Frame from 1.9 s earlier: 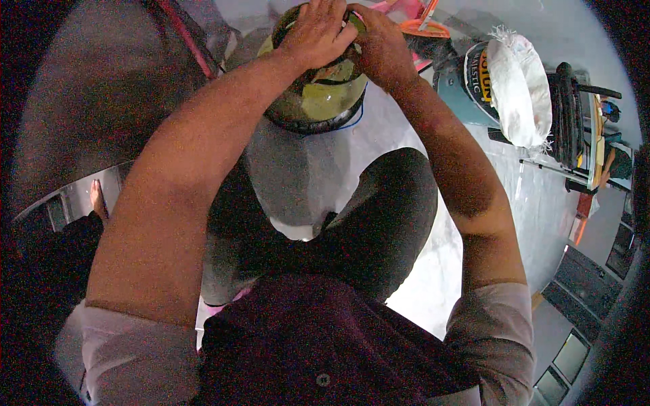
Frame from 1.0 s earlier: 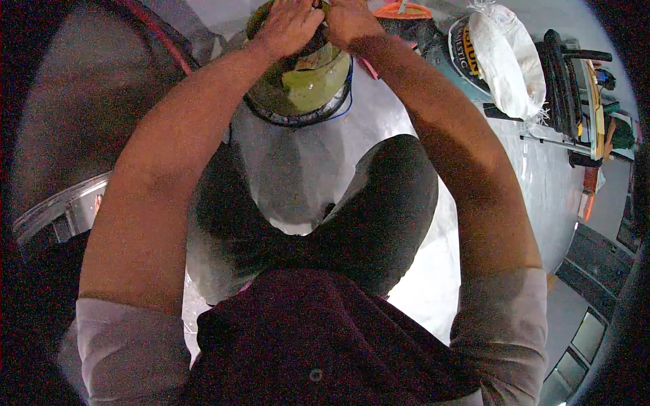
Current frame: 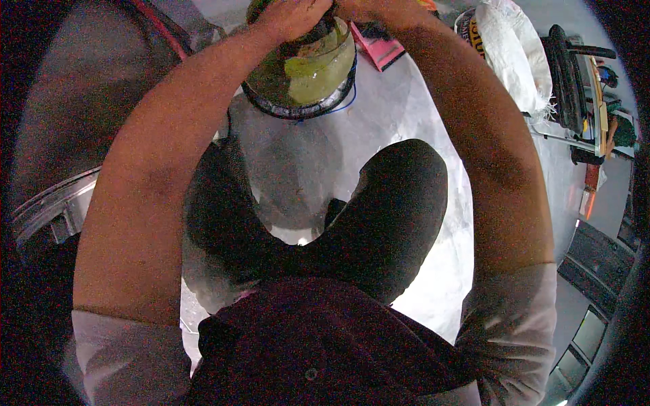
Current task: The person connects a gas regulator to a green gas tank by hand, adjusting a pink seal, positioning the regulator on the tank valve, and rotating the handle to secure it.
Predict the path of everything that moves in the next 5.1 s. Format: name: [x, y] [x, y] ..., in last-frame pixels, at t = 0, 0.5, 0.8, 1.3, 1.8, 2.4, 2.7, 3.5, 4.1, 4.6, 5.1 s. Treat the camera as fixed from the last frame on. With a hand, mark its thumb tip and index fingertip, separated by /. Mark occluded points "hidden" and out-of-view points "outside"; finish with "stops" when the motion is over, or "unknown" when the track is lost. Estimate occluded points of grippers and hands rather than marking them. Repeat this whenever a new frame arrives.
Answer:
pink gas regulator with red hose: hidden [312, 27] [302, 22] [302, 21] [305, 25] [304, 27] [301, 26] [297, 29] [300, 32] [297, 31] [294, 29]
left hand: [321, 5]/outside outside outside [311, 3]/[298, 4] [322, 7]/[310, 9] [316, 8]/[296, 20] [315, 7]/[296, 11] [320, 10]/[306, 15] [330, 20]/[322, 18] [326, 11]/[318, 12] [325, 11]/[315, 13]
right hand: [339, 9]/outside [366, 11]/outside [384, 19]/[379, 13] [339, 22]/[349, 10] [345, 23]/[345, 18] [344, 25]/[348, 11] [341, 24]/[349, 14] [339, 21]/[344, 17] [339, 25]/[344, 17] [336, 19]/[343, 13] [329, 23]/[335, 6]

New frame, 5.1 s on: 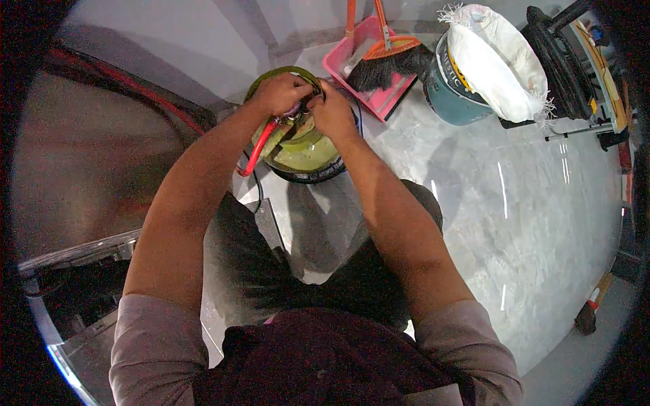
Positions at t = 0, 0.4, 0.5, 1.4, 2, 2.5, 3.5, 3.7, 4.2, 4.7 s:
left hand: [309, 88]/[305, 89] [311, 87]/[305, 87] [308, 82]/[303, 84] [288, 112]/[286, 110] [291, 113]/[297, 112] [291, 117]/[298, 122] [290, 119]/[283, 117] [288, 118]/[269, 108] stops
right hand: [315, 97]/[317, 79] [315, 97]/[316, 78] [315, 96]/[315, 78] [311, 78]/[314, 66] [257, 54]/[271, 74] [265, 65]/[282, 82] [313, 92]/[328, 76] [313, 92]/[329, 77] [311, 90]/[326, 76] [306, 91]/[325, 77]

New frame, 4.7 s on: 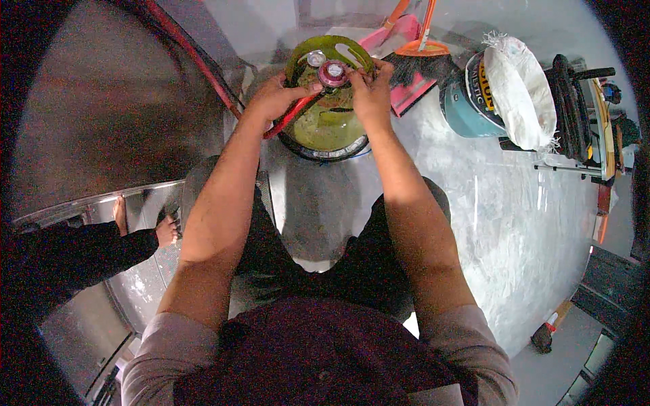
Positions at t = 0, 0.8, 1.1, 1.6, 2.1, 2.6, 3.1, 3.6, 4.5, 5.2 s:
green gas tank: [326, 101] [324, 102] [324, 101] [327, 100] [326, 88] [326, 88] [328, 88] [327, 87] [327, 88] [319, 86]
pink gas regulator with red hose: [332, 73] [332, 74] [331, 74] [333, 72] [334, 59] stops
left hand: [321, 87]/[304, 78] [315, 95]/[297, 80] [320, 94]/[299, 77] [316, 89]/[293, 72] [309, 70]/[285, 71] [310, 68]/[286, 78] [310, 69]/[289, 77] [308, 71]/[287, 76] [308, 72]/[288, 75] [313, 74]/[297, 77]
right hand: [349, 67]/[370, 59] [335, 70]/[370, 61] [340, 63]/[369, 60] [352, 69]/[371, 60] [361, 71]/[376, 51] [358, 67]/[366, 62] [358, 70]/[367, 63] [358, 70]/[363, 65] [359, 68]/[372, 47] [326, 19]/[337, 21]

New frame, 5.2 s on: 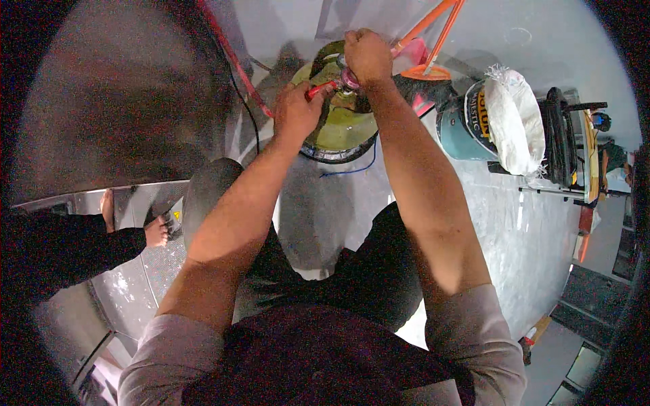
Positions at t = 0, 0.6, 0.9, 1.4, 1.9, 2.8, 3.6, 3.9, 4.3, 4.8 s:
pink gas regulator with red hose: [349, 78] [345, 83] [345, 82] [347, 79] [352, 76] [358, 71] stops
rusty metal screw press: hidden hidden hidden hidden hidden [97, 308] [97, 308] [97, 308] [83, 267] [100, 274]
left hand: [328, 88]/[311, 89] [340, 91]/[334, 81] [340, 90]/[336, 87] [342, 85]/[343, 90] [347, 83]/[343, 90] [341, 82]/[334, 87] [341, 86]/[324, 86] [342, 83]/[324, 91] [338, 83]/[334, 91] [335, 89]/[320, 94]
right hand: [348, 35]/[356, 38] [342, 44]/[359, 25] [342, 50]/[351, 30] [337, 41]/[356, 27] [348, 66]/[370, 42] [355, 80]/[386, 58] [363, 88]/[394, 70] [167, 215]/[157, 151] [111, 263]/[87, 229] [124, 287]/[104, 242]

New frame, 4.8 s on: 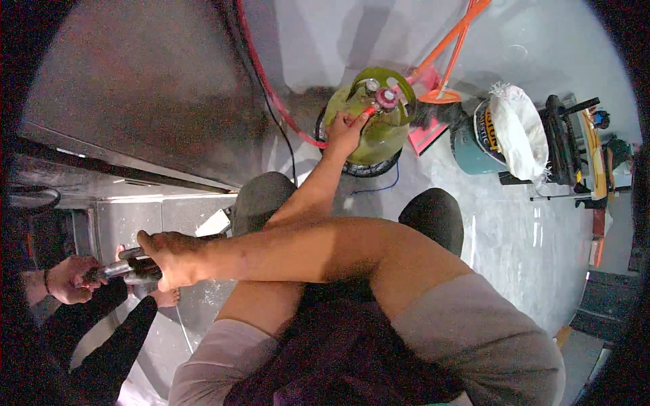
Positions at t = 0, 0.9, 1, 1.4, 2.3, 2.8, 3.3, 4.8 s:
rusty metal screw press: [142, 266] [104, 256] [74, 119] [360, 4] [395, 45] [405, 51] [401, 50] [413, 53]
right hand: [165, 284]/[147, 238] [203, 312]/[153, 213] [210, 275]/[197, 97] outside [431, 32]/[431, 8] [441, 50]/[448, 24] [437, 46]/[444, 22] [445, 45]/[461, 29]

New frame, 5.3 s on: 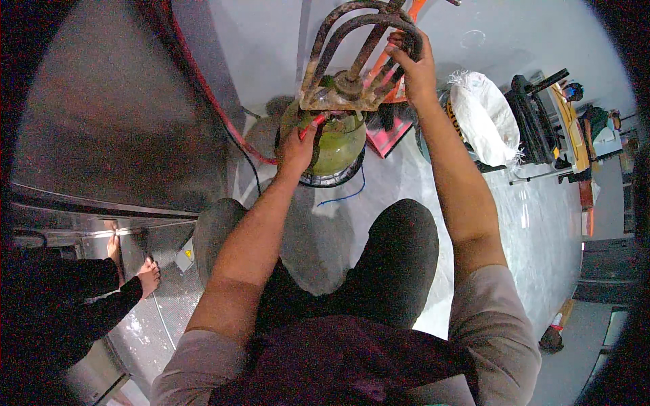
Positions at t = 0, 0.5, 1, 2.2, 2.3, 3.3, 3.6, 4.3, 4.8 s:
left hand: [312, 122]/[300, 121] [314, 122]/[301, 128] [310, 119]/[296, 120] [233, 88]/[242, 86] [234, 87]/[244, 85] [245, 87]/[255, 87] [235, 97]/[249, 94] [204, 128]/[224, 117] [203, 125]/[219, 118]
right hand: [388, 46]/[402, 28] [388, 44]/[401, 27] [384, 48]/[409, 25] [451, 120]/[433, 108] [450, 119]/[433, 106] [447, 117]/[428, 105] [449, 118]/[434, 103] unknown

